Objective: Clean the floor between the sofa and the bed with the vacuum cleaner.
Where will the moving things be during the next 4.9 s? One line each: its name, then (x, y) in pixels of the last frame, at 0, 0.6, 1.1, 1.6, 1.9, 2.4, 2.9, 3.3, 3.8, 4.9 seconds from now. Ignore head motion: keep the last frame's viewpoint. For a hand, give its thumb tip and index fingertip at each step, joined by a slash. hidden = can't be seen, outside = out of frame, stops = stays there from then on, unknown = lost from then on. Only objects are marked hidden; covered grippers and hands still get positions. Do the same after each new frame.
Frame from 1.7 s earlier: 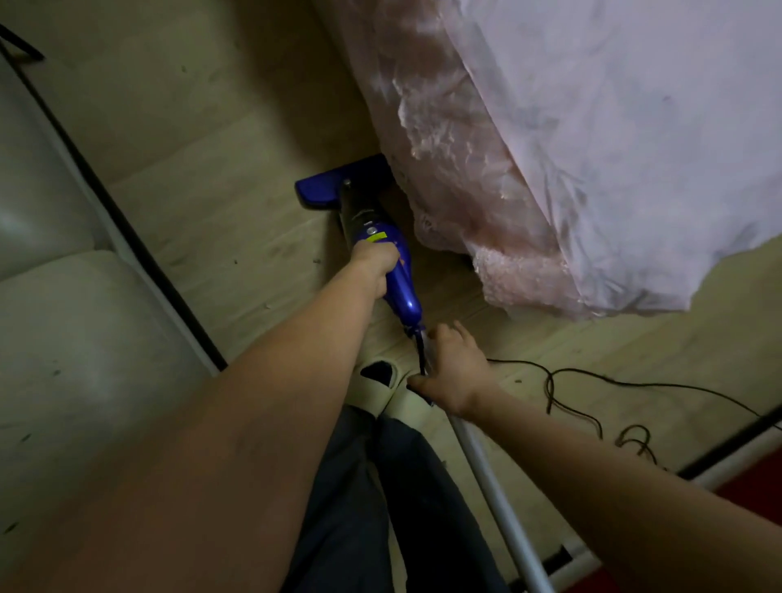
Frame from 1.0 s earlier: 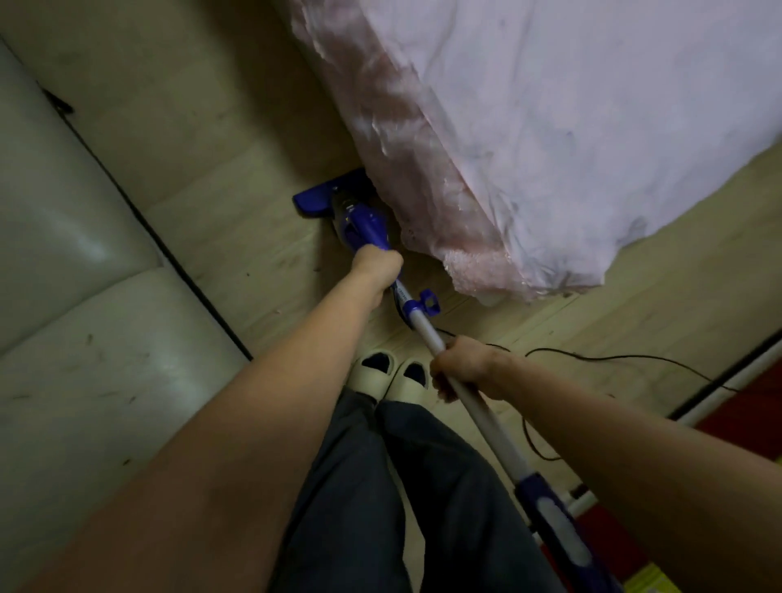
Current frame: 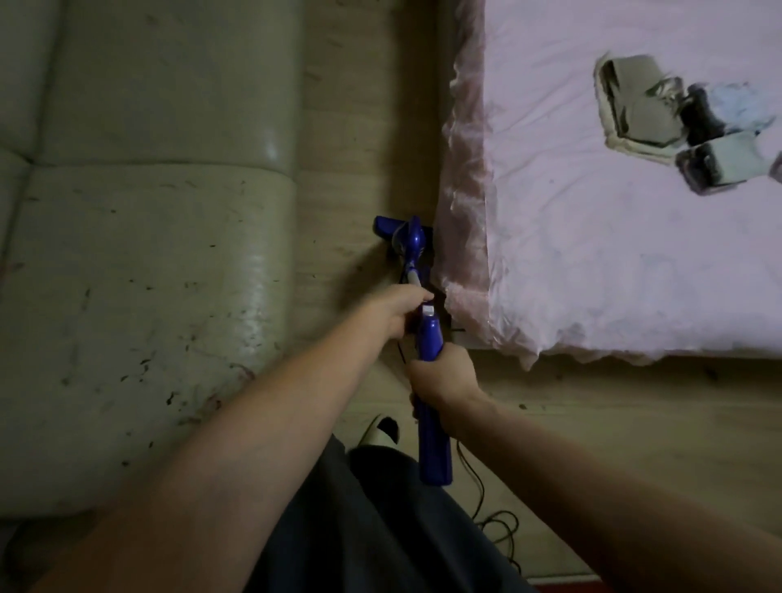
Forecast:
blue corded stick vacuum cleaner: (414, 269) (380, 177) (364, 141) (385, 58) (380, 51) outside outside outside outside outside
left hand: (430, 299)/(432, 304) (420, 230)/(406, 227) (399, 190)/(375, 177) (399, 89)/(390, 108) (356, 76)/(344, 99) outside outside outside outside outside
right hand: (401, 376)/(415, 359) (376, 272)/(387, 262) (357, 233)/(368, 227) (338, 131)/(346, 136) (372, 123)/(370, 129) (289, 52)/(282, 42) (273, 1)/outside outside outside outside

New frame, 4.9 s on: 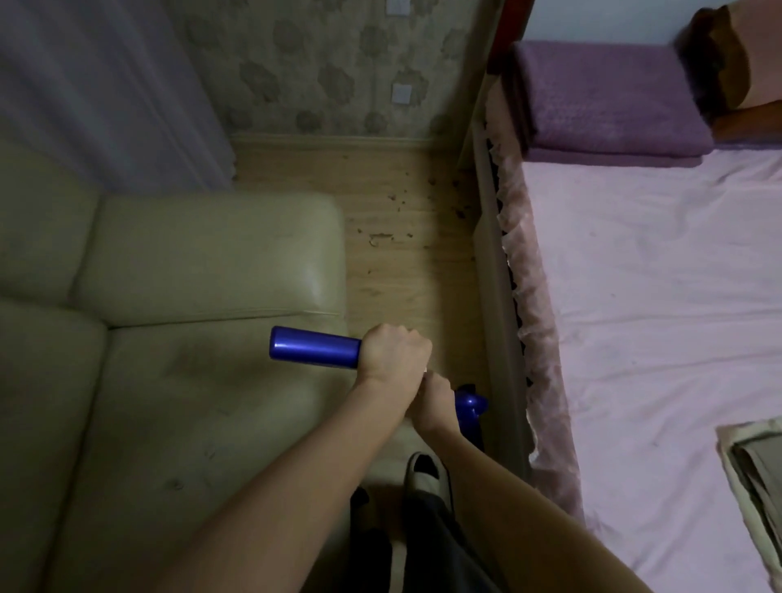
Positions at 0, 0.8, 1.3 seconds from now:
blue corded stick vacuum cleaner: (467, 405) (483, 390) (474, 387)
left hand: (398, 342)/(402, 346) (421, 326)/(423, 331) (409, 325)/(412, 327)
right hand: (413, 389)/(407, 386) (421, 355)/(414, 347) (407, 356)/(398, 351)

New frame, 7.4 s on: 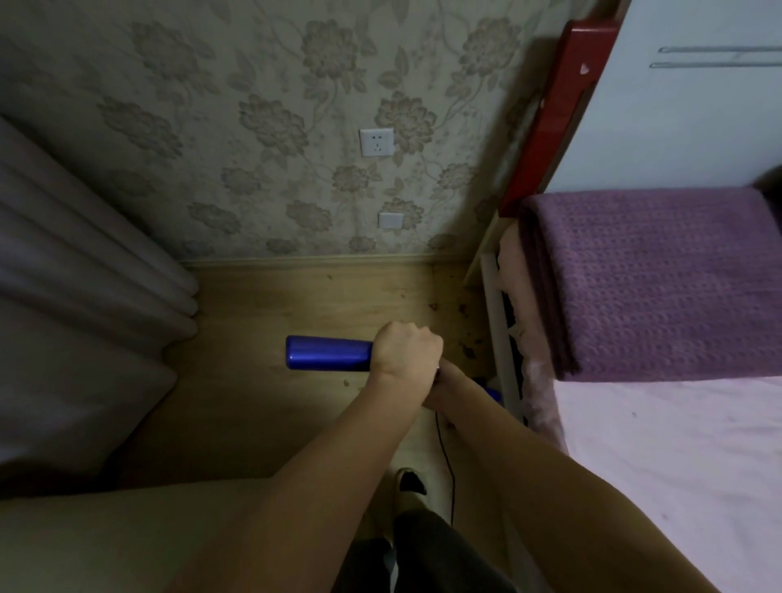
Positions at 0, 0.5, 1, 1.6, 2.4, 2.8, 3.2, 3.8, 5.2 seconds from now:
blue corded stick vacuum cleaner: hidden hidden (376, 246) (362, 240) (328, 265) (342, 309) (347, 318) (344, 312) (411, 342)

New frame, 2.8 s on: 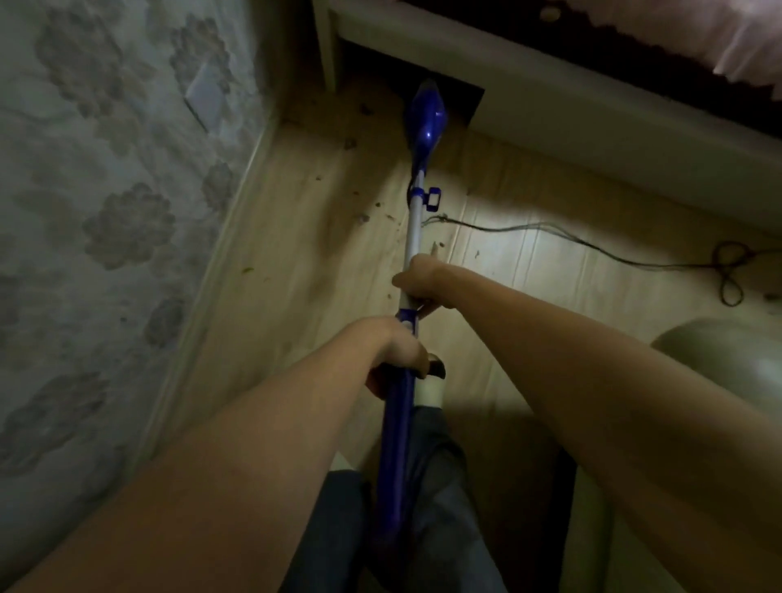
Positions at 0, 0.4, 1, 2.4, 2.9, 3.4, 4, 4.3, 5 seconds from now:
blue corded stick vacuum cleaner: (419, 171) (397, 202) (354, 231) (407, 177) (387, 213) (338, 273) (355, 241) (388, 194) (373, 217)
left hand: (423, 374)/(405, 362) (376, 384)/(363, 376) (308, 369)/(302, 361) (384, 284)/(378, 281) unknown
right hand: (398, 280)/(406, 280) (365, 302)/(375, 300) (322, 304)/(328, 310) (388, 230)/(396, 228) (374, 249)/(377, 249) (306, 344)/(308, 346) (330, 302)/(332, 308) (369, 247)/(375, 250) (349, 279)/(357, 281)

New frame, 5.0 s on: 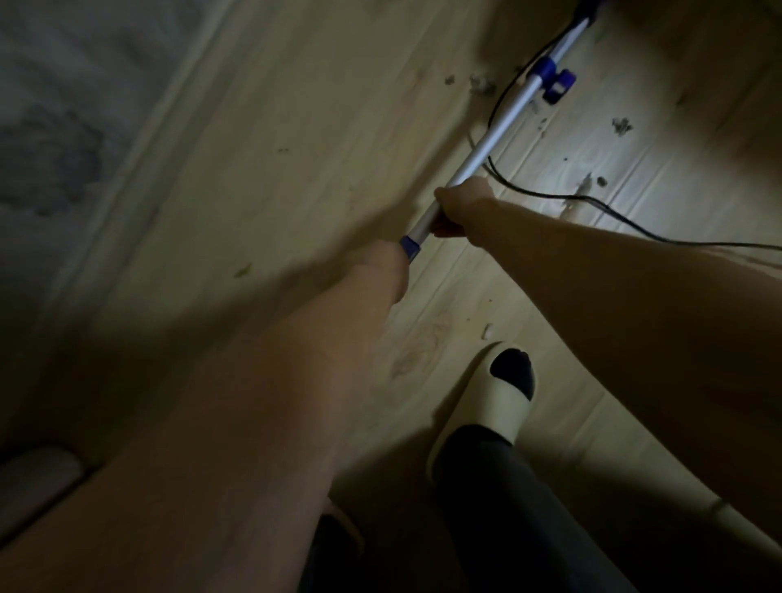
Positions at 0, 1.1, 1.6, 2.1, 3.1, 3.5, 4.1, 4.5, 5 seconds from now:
blue corded stick vacuum cleaner: (545, 70) outside outside outside outside outside outside outside outside
left hand: (390, 275)/(388, 265) (512, 96)/(495, 97) (609, 36)/(589, 34) (533, 88)/(514, 80) (528, 74)/(519, 58) unknown
right hand: (436, 194)/(444, 202) outside/(563, 17) outside outside outside outside outside outside outside

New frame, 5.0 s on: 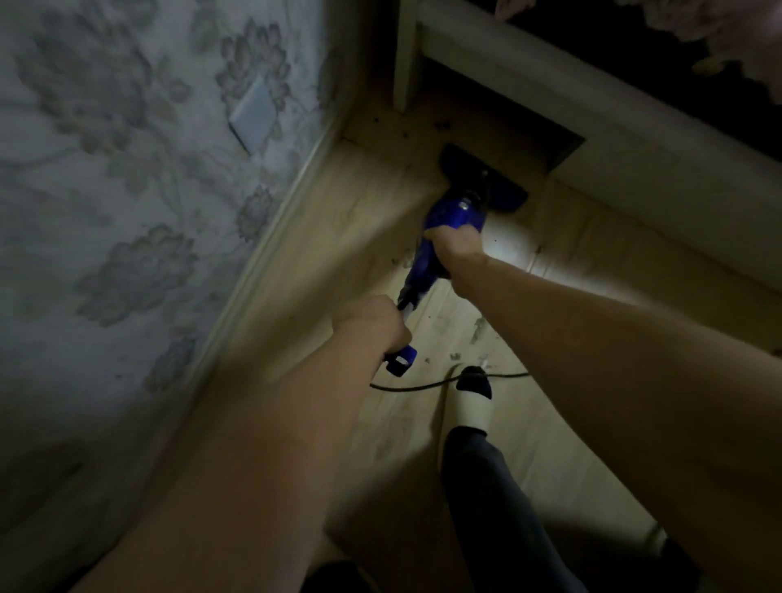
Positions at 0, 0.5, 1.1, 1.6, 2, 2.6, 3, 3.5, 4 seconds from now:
blue corded stick vacuum cleaner: (429, 259) (403, 219) (376, 148) (349, 183) (374, 157) (345, 154) (321, 116) (324, 110) (354, 143)
left hand: (395, 327)/(383, 331) (369, 285)/(353, 292) (363, 189)/(330, 197) (332, 247)/(318, 247) (355, 219)/(344, 222) (325, 204)/(305, 220) (304, 156)/(276, 163) (298, 157)/(283, 166) (340, 198)/(329, 206)
right hand: (429, 235)/(440, 239) (403, 185)/(415, 198) (381, 104)/(390, 120) (358, 146)/(362, 152) (390, 113)/(393, 123) (352, 119)/(349, 127) (329, 73)/(343, 89) (326, 69)/(338, 84) (355, 104)/(355, 108)

